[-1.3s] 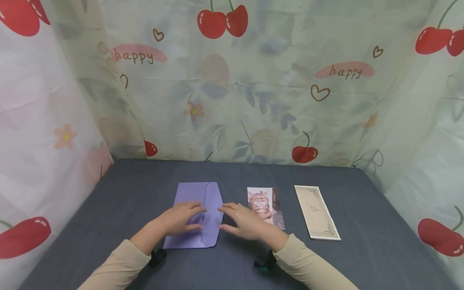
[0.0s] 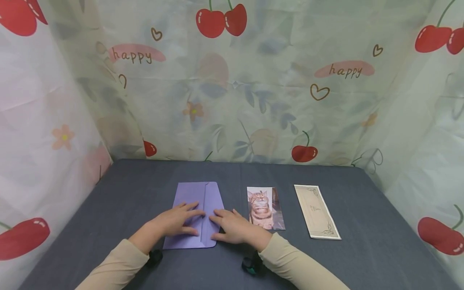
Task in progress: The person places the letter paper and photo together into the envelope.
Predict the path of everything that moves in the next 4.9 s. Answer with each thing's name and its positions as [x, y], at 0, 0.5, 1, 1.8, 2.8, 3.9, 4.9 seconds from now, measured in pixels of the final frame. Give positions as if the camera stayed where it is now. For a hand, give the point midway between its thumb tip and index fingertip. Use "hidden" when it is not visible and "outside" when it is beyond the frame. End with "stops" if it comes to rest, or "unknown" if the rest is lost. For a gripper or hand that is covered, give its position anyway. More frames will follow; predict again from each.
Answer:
right hand: [212, 223] [212, 223] [211, 223] [218, 217] [271, 199] [277, 207] [279, 202]

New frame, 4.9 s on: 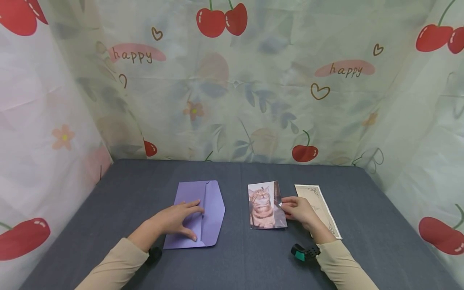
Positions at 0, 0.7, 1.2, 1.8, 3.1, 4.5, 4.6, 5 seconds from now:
cat photo: [266, 205] [265, 199] [264, 197] [255, 198] [233, 207] [220, 210] stops
right hand: [280, 202] [280, 196] [279, 194] [270, 195] [247, 201] [235, 205] [234, 205] [231, 204]

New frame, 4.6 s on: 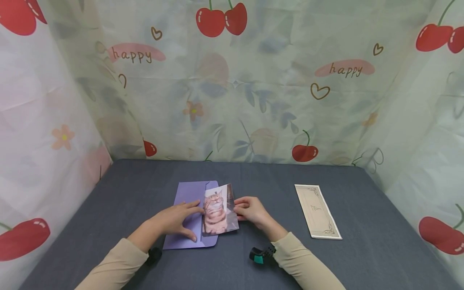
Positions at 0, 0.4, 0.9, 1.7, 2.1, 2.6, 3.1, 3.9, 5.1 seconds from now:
cat photo: [219, 210] [216, 210] [214, 210] [211, 210] [210, 210] [210, 211] [208, 211] stops
right hand: [234, 205] [230, 204] [228, 204] [223, 205] [220, 206] [218, 206] [214, 206] [211, 207] [208, 207]

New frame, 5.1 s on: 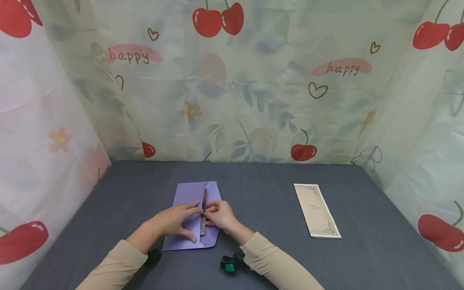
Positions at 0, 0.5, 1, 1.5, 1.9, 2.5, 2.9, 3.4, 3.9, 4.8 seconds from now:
right hand: [207, 208] [206, 208] [205, 208] [206, 208] [212, 206] [232, 204] [248, 202] [283, 193] [312, 192] [321, 202]

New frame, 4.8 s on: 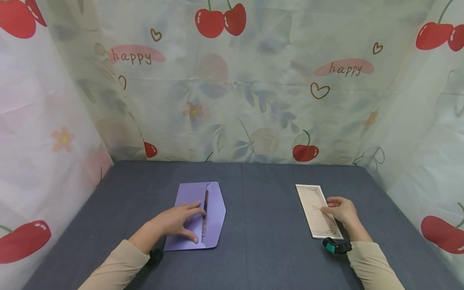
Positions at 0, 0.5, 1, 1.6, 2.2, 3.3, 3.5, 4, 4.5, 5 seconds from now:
folded cream letter paper: [318, 210] [318, 211] [317, 210] [317, 210] [313, 206] [300, 202] [297, 202] [290, 201] [284, 201] [279, 201]
right hand: [323, 203] [323, 205] [323, 206] [326, 202] [321, 195] [308, 191] [306, 191] [299, 191] [293, 190] [288, 190]

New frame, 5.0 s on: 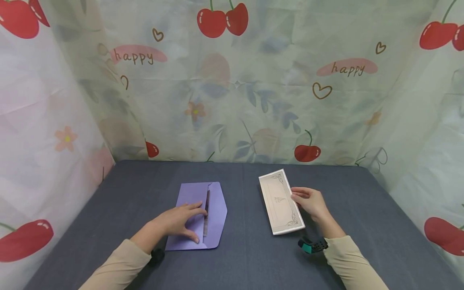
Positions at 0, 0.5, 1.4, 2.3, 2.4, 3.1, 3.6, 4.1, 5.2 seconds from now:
folded cream letter paper: [281, 201] [273, 202] [264, 203] [255, 205] [254, 205] [247, 207] [240, 208] [235, 209] [230, 210]
right hand: [289, 190] [282, 190] [273, 191] [265, 193] [264, 193] [256, 195] [250, 196] [245, 196] [241, 196]

